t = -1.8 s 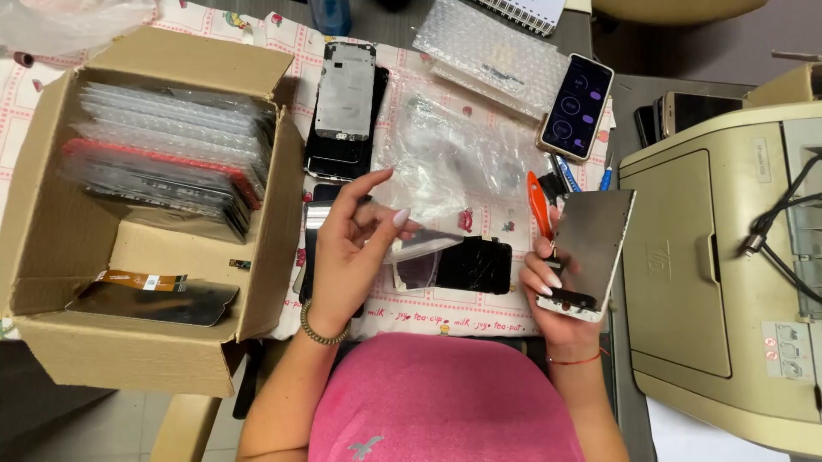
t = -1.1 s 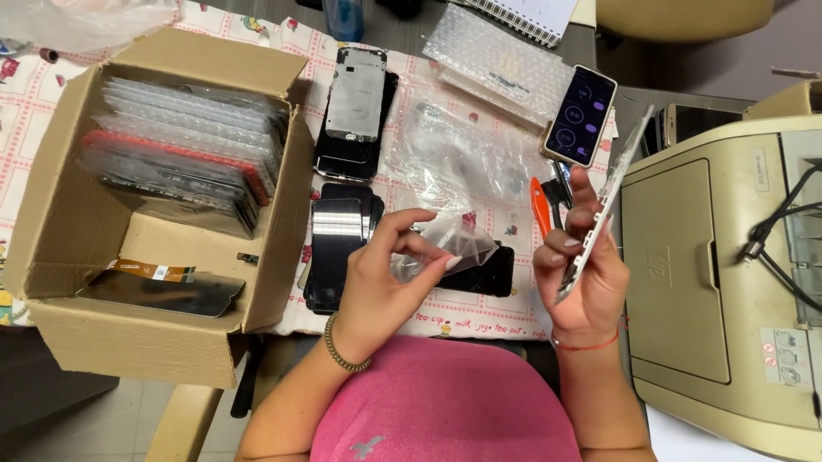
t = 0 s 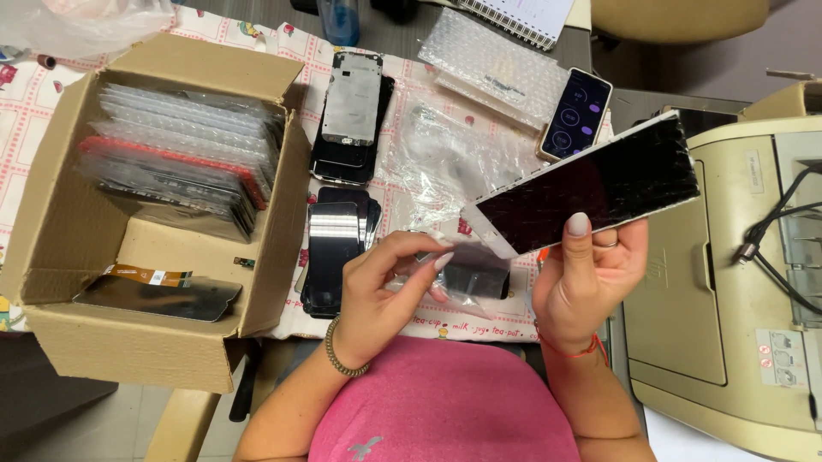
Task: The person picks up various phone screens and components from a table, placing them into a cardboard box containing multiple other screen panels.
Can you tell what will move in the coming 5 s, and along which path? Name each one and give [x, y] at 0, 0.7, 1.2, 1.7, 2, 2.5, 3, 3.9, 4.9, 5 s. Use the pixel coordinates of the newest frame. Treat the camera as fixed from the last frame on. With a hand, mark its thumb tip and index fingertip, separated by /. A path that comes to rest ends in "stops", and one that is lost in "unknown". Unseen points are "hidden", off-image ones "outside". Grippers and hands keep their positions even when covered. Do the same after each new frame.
white-framed cracked phone screen: [584, 187] [593, 187] [584, 180] [575, 205] [559, 208] [512, 227] [477, 229] [458, 224] [477, 253] [469, 269]
left hand: [443, 264]/[445, 248] [434, 251]/[427, 234] [456, 266]/[446, 245] [450, 260]/[440, 233] [445, 258]/[434, 230] [450, 259]/[434, 213] [428, 246]/[400, 197] [404, 240]/[395, 203] [436, 265]/[422, 244] [437, 268]/[424, 252]
right hand: [581, 220]/[623, 192] [597, 216]/[635, 186] [583, 216]/[616, 184] [569, 234]/[604, 210] [558, 238]/[587, 214] [511, 247]/[537, 220] [483, 263]/[502, 205] [497, 246]/[518, 243] [520, 257]/[533, 245] [516, 256]/[532, 248]

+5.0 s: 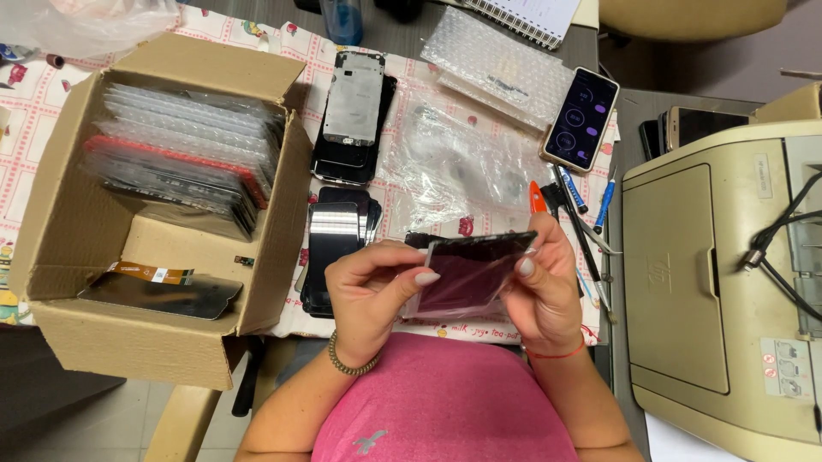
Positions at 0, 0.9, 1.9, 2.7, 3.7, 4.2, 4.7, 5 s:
white-framed cracked phone screen: [465, 273] [470, 270] [464, 305] [432, 299] [443, 321] [445, 329] [429, 347] [402, 335]
clear plastic sleeve: [462, 281] [467, 273] [466, 302] [435, 282] [443, 301] [444, 318] [429, 340] [399, 327]
black phone screen with silver back: [453, 260] [453, 260] [453, 260] [453, 260] [453, 260] [453, 260] [453, 265] [483, 233]
left hand: [432, 271]/[420, 256] [433, 253]/[424, 247] [425, 302]/[414, 299] [427, 282]/[425, 270] [409, 327]/[415, 305] [407, 327]/[411, 320] [383, 338]/[397, 341] [348, 334]/[363, 337]
right hand: [513, 260]/[530, 252] [542, 234]/[561, 212] [542, 324]/[532, 268] [493, 254]/[469, 251] [482, 319]/[489, 329] [490, 310]/[498, 322] [468, 300]/[481, 256] [510, 271]/[536, 257]

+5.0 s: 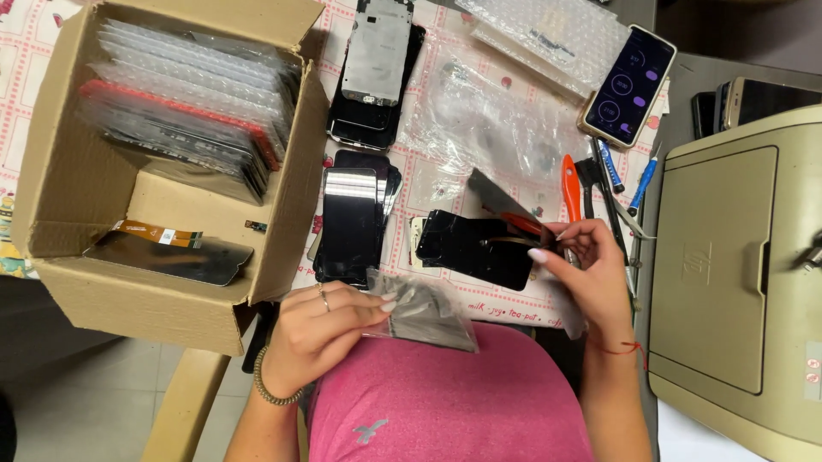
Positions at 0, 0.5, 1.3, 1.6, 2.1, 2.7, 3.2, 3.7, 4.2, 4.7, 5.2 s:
white-framed cracked phone screen: [424, 321] [166, 260] [154, 212] [180, 183] [175, 170] stops
clear plastic sleeve: [421, 312] [159, 256] [151, 208] [179, 180] [175, 166] stops
black phone screen with silver back: [511, 212] [478, 248] stops
clear plastic sleeve: [493, 131] [493, 131] [493, 131] [493, 131] [493, 131] [493, 131] [491, 151] [504, 222] [481, 209] [501, 207] [500, 193]
left hand: [367, 318]/[383, 321] [101, 287]/[75, 319] [130, 176]/[114, 190] [147, 152]/[156, 169] [114, 159]/[97, 155] [429, 228]/[422, 205] [461, 213]/[457, 163] [436, 191]/[443, 182] [392, 153]/[389, 193] [529, 241]/[519, 192] [486, 201]/[477, 154]
right hand: [537, 255]/[567, 241] [496, 287]/[525, 263] [508, 245]/[518, 227] [499, 244]/[505, 230] [528, 206]/[523, 167] [532, 196]/[541, 176] [524, 202]/[523, 184] [590, 220]/[595, 209] [585, 206]/[595, 210] [525, 197]/[535, 205] [509, 209]/[509, 214]

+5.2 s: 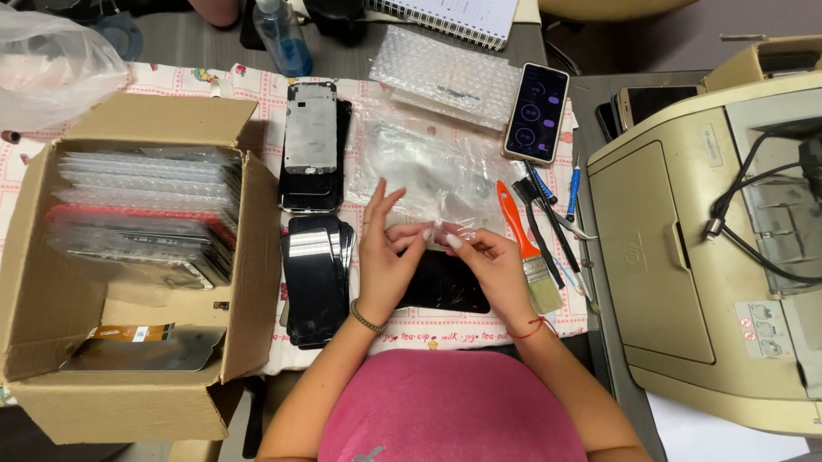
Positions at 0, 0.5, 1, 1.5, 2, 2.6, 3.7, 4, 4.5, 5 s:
black phone screen with silver back: [441, 281] [436, 278] [465, 266] [492, 273] [494, 289] [454, 305] [441, 265] [450, 255] [457, 247] [460, 245]
clear plastic sleeve: [439, 225] [425, 213] [420, 209] [428, 206] [419, 224] [410, 230] [417, 241] [420, 244] [423, 287] [435, 278]
left hand: [425, 235]/[405, 196] [406, 198]/[410, 183] [404, 201]/[411, 175] [402, 197]/[407, 177] [406, 201]/[401, 189] [411, 205]/[408, 195] [419, 228]/[422, 207] [424, 235]/[435, 218] [419, 252]/[417, 243] [414, 233]/[411, 230]
right hand: [449, 238]/[451, 242] [455, 294]/[467, 258] [479, 278]/[481, 266] [509, 279]/[504, 267] [497, 287]/[491, 252] [442, 320]/[445, 314] [426, 272]/[431, 252] [445, 247]/[443, 242] [458, 245]/[456, 231] [488, 236]/[505, 207]

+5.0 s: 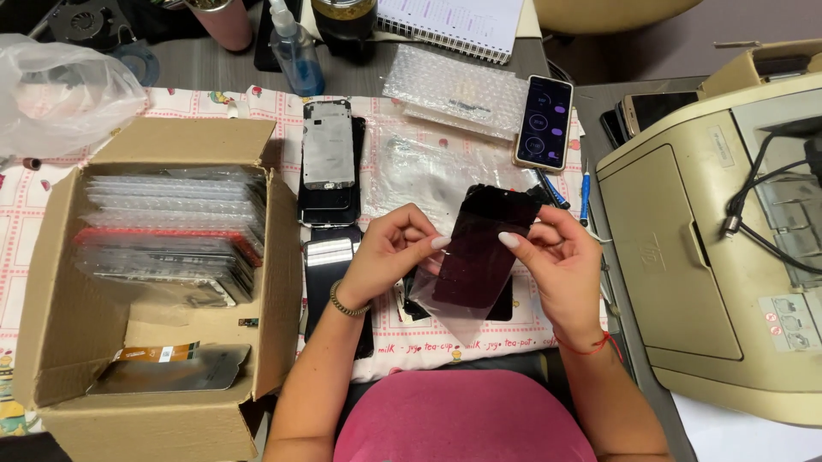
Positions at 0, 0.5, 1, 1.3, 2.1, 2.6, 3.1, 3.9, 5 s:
white-framed cracked phone screen: [163, 287] [163, 287] [163, 287] [163, 287] [163, 287] [163, 287] [163, 287] [163, 287] [193, 363]
clear plastic sleeve: [163, 284] [163, 284] [163, 284] [163, 284] [163, 284] [163, 284] [163, 284] [163, 284] [193, 363]
black phone screen with silver back: [484, 252] [486, 266] [485, 273] [478, 289] [477, 291] [402, 329] [173, 360] [145, 355] [181, 345]
clear plastic sleeve: [462, 285] [466, 278] [531, 224] [478, 264] [468, 291] [394, 331] [167, 356] [143, 351] [184, 340]
left hand: [441, 241]/[438, 238] [449, 227]/[445, 226] [477, 193]/[460, 194] [434, 181]/[431, 177] [437, 258]/[430, 253] [370, 305]/[368, 303] [155, 341]/[134, 308] [128, 330]/[145, 330] [214, 342]/[189, 299]
right hand: [514, 240]/[529, 211] [539, 227]/[564, 194] [577, 239]/[608, 145] [492, 247]/[504, 237] [497, 257]/[511, 240] [442, 271]/[446, 262] [327, 285]/[316, 280] [447, 242]/[438, 248] [452, 252]/[444, 254]

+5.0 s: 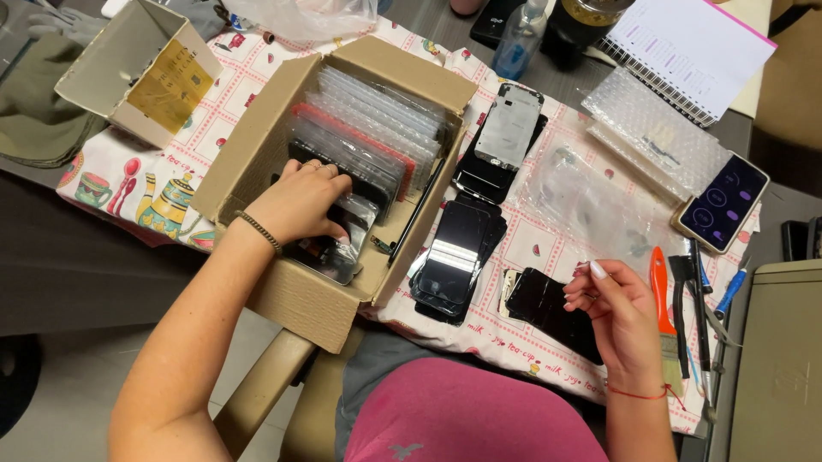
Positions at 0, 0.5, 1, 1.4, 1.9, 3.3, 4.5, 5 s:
white-framed cracked phone screen: [321, 252] [325, 255] [305, 215] [314, 238] [344, 191] [383, 190] stops
clear plastic sleeve: [321, 252] [325, 255] [305, 213] [314, 236] [344, 189] [384, 186] stops
black phone screen with silver back: [327, 231] [312, 219] [302, 205] [317, 232] [347, 184] [389, 182] stops
clear plastic sleeve: [331, 228] [310, 213] [299, 196] [319, 227] [347, 180] [389, 175] stops
clear plastic sleeve: [588, 205] [588, 205] [588, 205] [588, 205] [588, 205] [605, 217] [576, 306] [602, 340]
grey screen panel with orange flex cable: [337, 255] [337, 255] [337, 255] [312, 259] [317, 255] stops
left hand: [344, 243]/[341, 198] [353, 241]/[375, 227] [361, 223]/[365, 219] [298, 218]/[313, 206] [320, 188]/[328, 172] [573, 309]/[590, 266] [490, 278]/[449, 290] [567, 372]/[582, 330]
right hand: [599, 270]/[586, 268] [595, 271]/[581, 269] [600, 277]/[588, 275] [599, 277]/[585, 275] [602, 277]/[590, 274] [668, 281]/[661, 260] [677, 315]/[694, 343] [646, 333]/[651, 344]

